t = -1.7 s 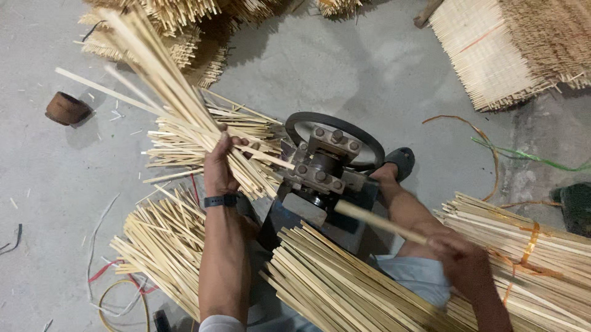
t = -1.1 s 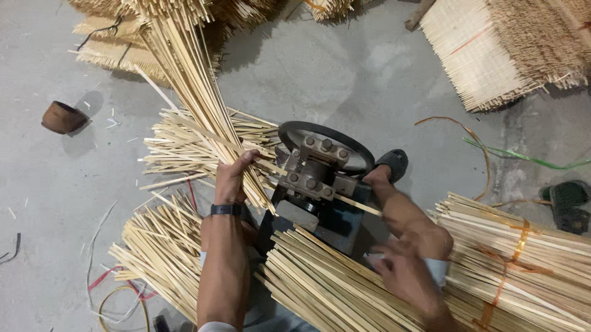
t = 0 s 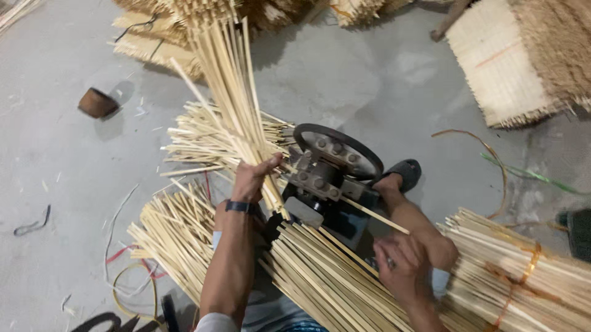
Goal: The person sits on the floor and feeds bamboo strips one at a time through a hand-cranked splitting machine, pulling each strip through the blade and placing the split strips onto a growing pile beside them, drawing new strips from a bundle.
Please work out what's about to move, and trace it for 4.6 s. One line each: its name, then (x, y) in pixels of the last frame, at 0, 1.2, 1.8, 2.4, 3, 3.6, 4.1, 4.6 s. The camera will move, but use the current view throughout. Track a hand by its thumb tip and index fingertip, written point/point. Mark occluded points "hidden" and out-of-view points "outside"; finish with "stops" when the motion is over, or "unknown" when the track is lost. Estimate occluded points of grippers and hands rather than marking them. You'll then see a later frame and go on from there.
bunch of split bamboo strips: (240, 115) (188, 84) (162, 229) hidden hidden hidden hidden hidden
loose bundle of unsplit bamboo strips: (346, 290) (346, 290) (346, 290) (346, 290) (346, 290) (346, 290) (351, 279) (358, 291)
single bamboo strip: hidden hidden hidden hidden hidden hidden (416, 234) (400, 228)
left hand: (275, 160)/(273, 152) (227, 90)/(223, 90) (197, 235)/(180, 244) (233, 147)/(205, 157) (265, 148)/(273, 149) (274, 179)/(263, 173) (320, 291)/(296, 233) (273, 201)/(262, 190)
right hand: (374, 249)/(375, 242) (375, 259)/(374, 253) (379, 249)/(375, 243) (380, 256)/(379, 253) (374, 252)/(374, 249) (379, 262)/(380, 259) (436, 251)/(438, 242) (389, 228)/(390, 218)

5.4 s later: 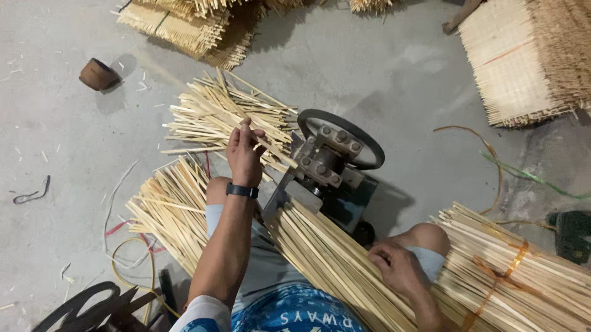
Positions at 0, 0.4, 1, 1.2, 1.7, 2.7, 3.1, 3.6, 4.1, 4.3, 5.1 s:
bunch of split bamboo strips: (226, 118) (222, 111) (206, 106) (212, 106) (245, 103) (202, 102) (220, 94) (241, 93) (203, 94) (238, 95) (207, 93)
loose bundle of unsplit bamboo strips: (351, 277) (347, 277) (373, 287) stops
single bamboo strip: hidden hidden hidden hidden hidden hidden (410, 234) (289, 154) hidden hidden hidden
single bamboo strip: hidden hidden hidden hidden hidden hidden hidden hidden (410, 232) (380, 212) hidden
left hand: (245, 125)/(253, 120) (243, 139)/(250, 133) (230, 148)/(240, 144) (234, 146)/(243, 142) (271, 142)/(269, 140) (227, 126)/(241, 126) (244, 127)/(250, 132) (261, 129)/(269, 135) (229, 121)/(241, 125) (264, 130)/(266, 135) (232, 123)/(242, 126)
right hand: (371, 255)/(372, 253) (340, 290)/(353, 243) (369, 257)/(377, 250) (381, 257)/(381, 252) (386, 223)/(389, 216) (389, 255)/(388, 248) (415, 239)/(412, 235) (381, 240)/(388, 236) (419, 237)/(417, 232) (386, 220)/(390, 214) (435, 250)/(433, 245)

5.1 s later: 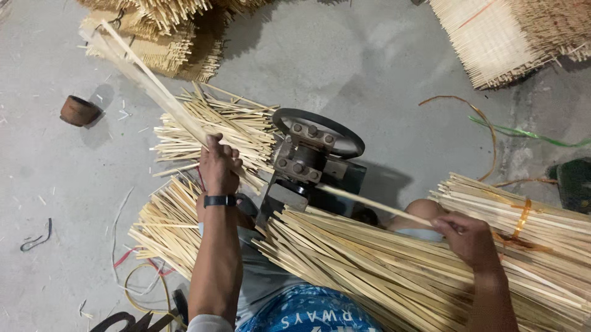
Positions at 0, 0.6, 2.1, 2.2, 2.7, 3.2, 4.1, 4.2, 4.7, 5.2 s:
bunch of split bamboo strips: (180, 111) (218, 101) (184, 110) (193, 107) (215, 100) (185, 108) (208, 97) (202, 97) (197, 104) (209, 98)
single bamboo strip: (406, 216) (258, 150) hidden hidden hidden hidden hidden hidden hidden hidden
single bamboo strip: hidden hidden (405, 212) (400, 208) (353, 187) hidden hidden hidden hidden hidden
single bamboo strip: hidden hidden hidden hidden hidden (406, 217) (158, 117) (153, 115) hidden hidden
single bamboo strip: hidden hidden hidden hidden hidden hidden hidden hidden (411, 212) (359, 192)
left hand: (211, 136)/(222, 137) (247, 137)/(253, 143) (216, 135)/(225, 136) (223, 135)/(230, 140) (249, 139)/(253, 145) (215, 133)/(226, 134) (236, 133)/(244, 137) (228, 132)/(236, 134) (232, 137)/(237, 145) (248, 140)/(248, 141)
right hand: (436, 225)/(434, 220) (385, 232)/(387, 227) (425, 218)/(424, 213) (422, 214)/(421, 209) (384, 215)/(395, 213) (425, 226)/(424, 223) (386, 233)/(386, 229) (385, 235)/(387, 232) (432, 225)/(433, 219) (397, 210)/(397, 209)

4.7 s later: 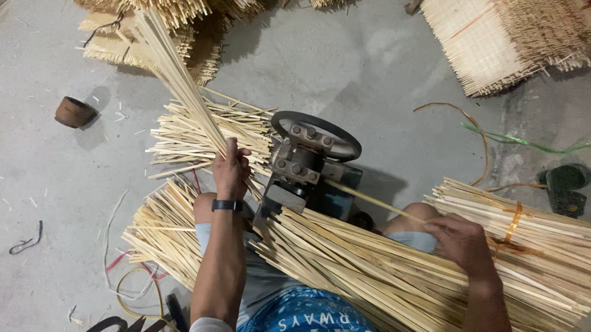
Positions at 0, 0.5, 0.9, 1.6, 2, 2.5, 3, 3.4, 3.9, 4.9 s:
bunch of split bamboo strips: (196, 106) (208, 101) (215, 101) (189, 108) (209, 104) (209, 101) (191, 107) (224, 104) (187, 107) (182, 107)
single bamboo strip: (406, 216) (355, 196) (239, 141) hidden hidden hidden hidden hidden hidden hidden
single bamboo strip: hidden hidden hidden (402, 224) (358, 195) (165, 113) hidden hidden hidden hidden
single bamboo strip: hidden hidden hidden hidden hidden (394, 235) (404, 215) (361, 196) (147, 110) hidden
left hand: (230, 139)/(235, 147) (246, 143)/(246, 144) (244, 137)/(248, 141) (222, 137)/(227, 142) (252, 144)/(247, 144) (239, 136)/(242, 141) (227, 140)/(231, 144) (254, 143)/(254, 147) (220, 135)/(226, 137) (220, 136)/(225, 139)
right hand: (427, 228)/(428, 223) (393, 213)/(393, 212) (379, 234)/(384, 229) (418, 232)/(418, 228) (390, 210)/(391, 206) (395, 234)/(395, 231) (420, 223)/(422, 221) (386, 225)/(394, 221) (419, 227)/(419, 220) (419, 226)/(419, 224)

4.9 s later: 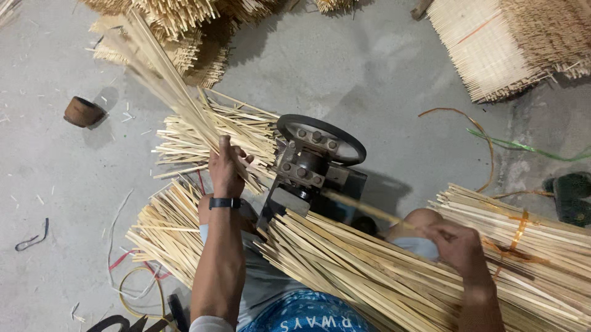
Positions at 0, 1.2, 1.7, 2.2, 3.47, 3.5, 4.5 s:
bunch of split bamboo strips: (189, 109) (192, 111) (223, 107) (188, 112) (200, 111) (205, 111) (212, 107)
single bamboo strip: hidden (407, 217) (269, 159) hidden hidden hidden hidden
single bamboo strip: hidden hidden hidden hidden (394, 237) (394, 237) (175, 114)
left hand: (226, 138)/(230, 141) (228, 139)/(228, 147) (254, 142)/(256, 149) (226, 138)/(228, 146) (236, 143)/(234, 146) (238, 144)/(236, 146) (244, 139)/(243, 145)
right hand: (423, 232)/(423, 229) (414, 227)/(416, 220) (389, 235)/(388, 235) (410, 219)/(411, 217) (406, 243)/(401, 241) (411, 243)/(409, 240) (395, 243)/(391, 238)

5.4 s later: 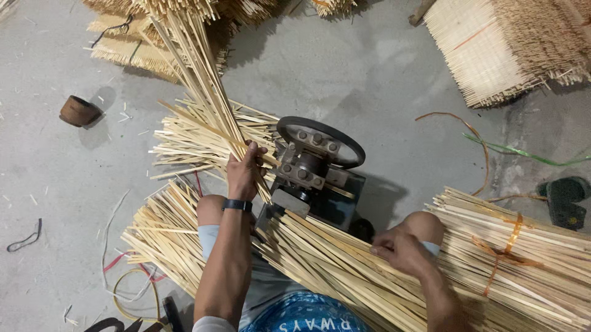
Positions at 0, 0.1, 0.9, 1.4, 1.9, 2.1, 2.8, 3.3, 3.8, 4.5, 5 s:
bunch of split bamboo strips: (217, 106) (212, 107) (204, 110) (218, 104) (188, 112) (199, 112) (195, 111) (206, 112) (215, 106) (213, 109) (205, 109)
single bamboo strip: (259, 154) (189, 116) hidden hidden hidden hidden hidden hidden hidden hidden hidden
single bamboo strip: hidden hidden (407, 219) (341, 193) hidden hidden hidden hidden hidden hidden hidden
single bamboo strip: hidden hidden (406, 240) (380, 233) (404, 222) (371, 207) hidden hidden hidden hidden hidden
single bamboo strip: hidden hidden hidden hidden hidden hidden (396, 245) (369, 205) (207, 129) hidden hidden
single bamboo strip: hidden hidden hidden hidden hidden hidden hidden hidden (378, 244) (365, 203) (166, 111)
left hand: (253, 144)/(251, 146) (248, 142)/(246, 145) (243, 147)/(241, 149) (257, 145)/(254, 144) (228, 137)/(228, 144) (240, 141)/(238, 145) (228, 139)/(228, 143) (249, 151)/(243, 147) (252, 145)/(251, 143) (253, 147)/(250, 145) (238, 140)/(239, 142)
right hand: (375, 245)/(379, 242) (378, 245)/(379, 242) (419, 231)/(414, 224) (384, 229)/(394, 227) (421, 231)/(419, 227) (393, 219)/(394, 213) (404, 243)/(402, 241) (392, 222)/(393, 213) (383, 247)/(384, 242) (384, 222)/(392, 212) (377, 255)/(376, 247)

